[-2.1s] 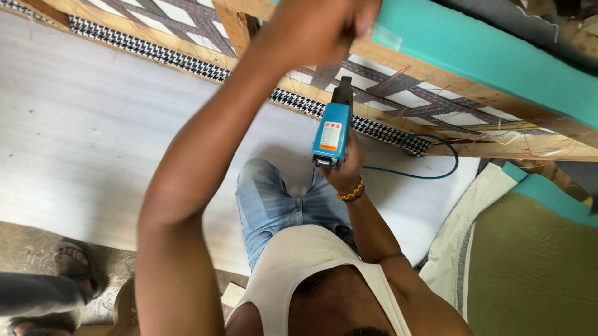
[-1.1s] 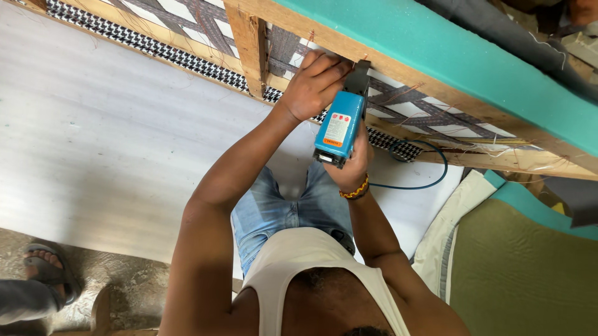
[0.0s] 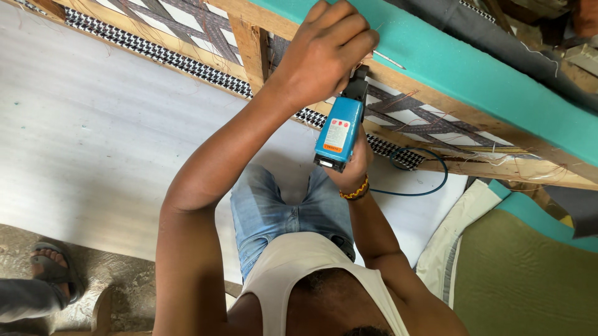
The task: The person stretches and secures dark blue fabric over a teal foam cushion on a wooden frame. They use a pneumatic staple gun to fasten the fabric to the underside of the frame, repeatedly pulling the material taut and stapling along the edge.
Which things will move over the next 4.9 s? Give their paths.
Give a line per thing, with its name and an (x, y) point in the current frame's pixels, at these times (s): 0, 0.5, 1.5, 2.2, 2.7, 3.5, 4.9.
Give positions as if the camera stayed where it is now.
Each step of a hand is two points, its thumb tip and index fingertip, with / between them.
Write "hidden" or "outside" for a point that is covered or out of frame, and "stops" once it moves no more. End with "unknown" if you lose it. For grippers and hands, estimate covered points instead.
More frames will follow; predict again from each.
blue pneumatic staple gun: (342, 124) (335, 150) (346, 123) (370, 184) (378, 205) (368, 222) (365, 196)
long metal needle: (389, 60) (378, 51) hidden (358, 71) (363, 69) (357, 76) (209, 228)
orange tufting thread: (363, 62) (360, 64) (357, 68) (352, 68) (353, 65) (343, 74) hidden
left hand: (357, 53)/(368, 41) (350, 76)/(365, 60) (342, 94)/(345, 84) (315, 96)/(332, 74) (324, 84)/(339, 67) (330, 85)/(333, 78) (213, 227)/(211, 228)
right hand: (319, 141)/(348, 116) (317, 174)/(336, 148) (327, 136)/(354, 114) (368, 205)/(385, 187) (366, 213)/(384, 203) (357, 225)/(376, 218) (349, 196)/(371, 190)

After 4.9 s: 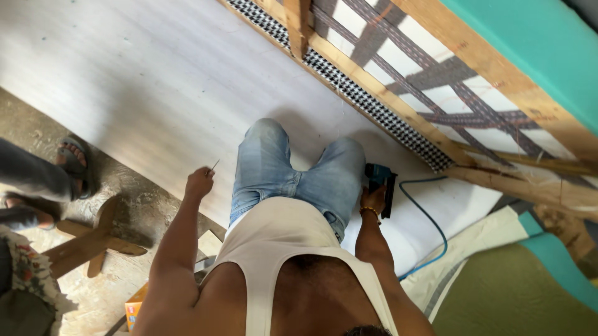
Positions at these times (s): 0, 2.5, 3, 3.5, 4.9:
blue pneumatic staple gun: (379, 181) (297, 25) stops
long metal needle: (215, 165) hidden hidden outside outside
right hand: (362, 176)/(387, 176) (308, 33)/(306, 34) (330, 50)/(329, 50) (287, 37)/(294, 36) (258, 54)/(265, 62)

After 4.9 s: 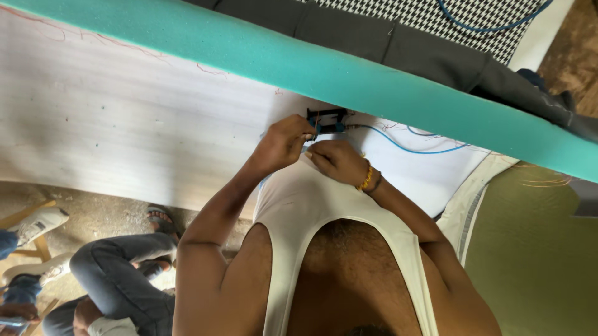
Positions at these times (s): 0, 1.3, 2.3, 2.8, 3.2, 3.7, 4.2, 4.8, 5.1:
dark blue fabric with grey backing: (383, 45) (383, 45) (305, 33) (315, 51) (311, 64) (306, 57) (313, 53) (303, 57) (298, 71)
long metal needle: (316, 125) (331, 127) (340, 128) hidden hidden hidden hidden (339, 147) (341, 149)
left hand: (306, 136)/(311, 134) (321, 127)/(323, 118) (321, 118)/(316, 119) (312, 138)/(307, 139) (322, 131)/(314, 132) (324, 129)/(313, 132) (321, 132)/(306, 137) (308, 149)/(311, 141) (313, 170)/(319, 164)
right hand: (310, 158)/(314, 159) (326, 143)/(334, 145) (333, 21)/(357, 28) (357, 122)/(336, 96) (356, 138)/(340, 118) (344, 129)/(340, 115) (360, 141)/(344, 123) (383, 83)/(384, 80) (353, 61)/(355, 35)

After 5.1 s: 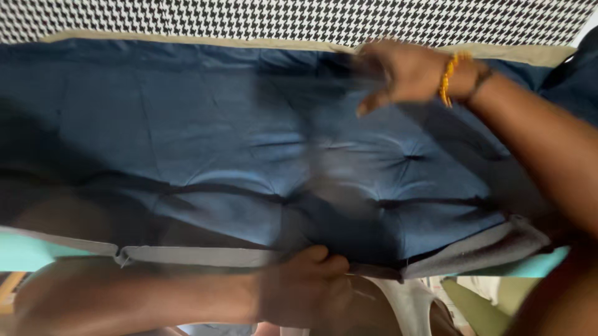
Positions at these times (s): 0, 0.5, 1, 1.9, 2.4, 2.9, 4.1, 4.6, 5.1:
blue pneumatic staple gun: hidden hidden hidden hidden hidden hidden (335, 170) (343, 210) (343, 211)
dark blue fabric with grey backing: (294, 154) (295, 158) (298, 158) (322, 157) (305, 158) (291, 158) (472, 189) (503, 153) (491, 181)
long metal needle: (359, 289) (363, 303) (368, 319) (372, 329) (377, 324) hidden hidden hidden hidden
orange tufting thread: hidden hidden hidden hidden hidden hidden hidden (356, 159) (357, 179)
left hand: (331, 314)/(337, 302) (333, 325)/(332, 312) (336, 330)/(336, 316) (330, 328)/(330, 321) (347, 328)/(336, 315) (336, 289)/(341, 285) (392, 187)/(371, 169) (394, 140)/(369, 128) (391, 178)/(374, 158)
right hand: (360, 112)/(358, 65) (330, 150)/(299, 81) (336, 138)/(308, 71) (339, 164)/(332, 163) (350, 164)/(332, 164) (412, 171)/(392, 121) (330, 192)/(335, 178) (331, 242)/(352, 231) (320, 244)/(341, 241)

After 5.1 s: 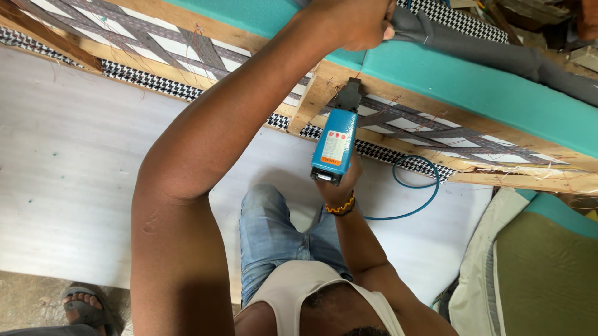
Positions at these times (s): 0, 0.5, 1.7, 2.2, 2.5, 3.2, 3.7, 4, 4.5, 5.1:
blue pneumatic staple gun: (337, 136) (338, 140) (343, 147) (340, 135) (360, 184) (339, 134) (351, 188) (344, 141) (346, 136) (345, 133)
dark blue fabric with grey backing: (458, 45) (467, 47) (520, 59) stops
orange tufting thread: (362, 65) (362, 62) (347, 85) (341, 86) (347, 89) (348, 89) (349, 89) (350, 81) stops
left hand: (392, 34)/(379, 29) (389, 33)/(375, 25) (335, 111)/(341, 100) (335, 113)/(335, 104) (342, 120)/(338, 111) (367, 65)/(360, 56) (345, 112)/(349, 99) (341, 109)/(343, 94) (338, 106)/(341, 95) (337, 109)/(338, 99)
right hand: (312, 162)/(338, 142) (311, 162)/(334, 146) (329, 169)/(353, 144) (326, 155)/(352, 130) (337, 193)/(355, 173) (322, 152)/(349, 126) (355, 185)/(349, 172) (328, 159)/(352, 136) (329, 150)/(351, 129) (326, 151)/(355, 126)

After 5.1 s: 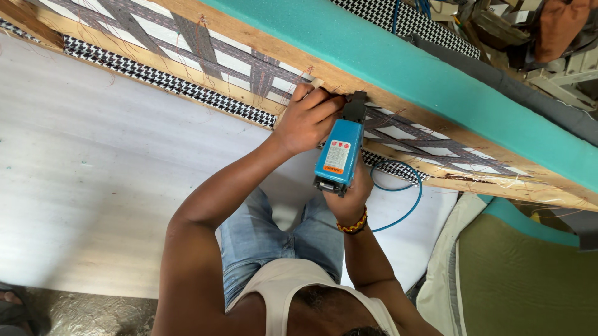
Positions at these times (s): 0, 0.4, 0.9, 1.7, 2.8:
blue pneumatic staple gun: (341, 147) (337, 178) (355, 202) (371, 224) (391, 306)
long metal needle: hidden hidden (329, 100) (355, 108) (336, 84)
orange tufting thread: (349, 96) (355, 94) (340, 92) (430, 137) (430, 137)
left hand: (336, 123)/(338, 112) (334, 120)/(351, 103) (307, 111)/(314, 100) (350, 104)/(340, 96) (346, 95)/(332, 94)
right hand: (322, 165)/(354, 142) (326, 201)/(356, 173) (353, 217)/(365, 203) (363, 225)/(376, 219) (356, 142)/(368, 124)

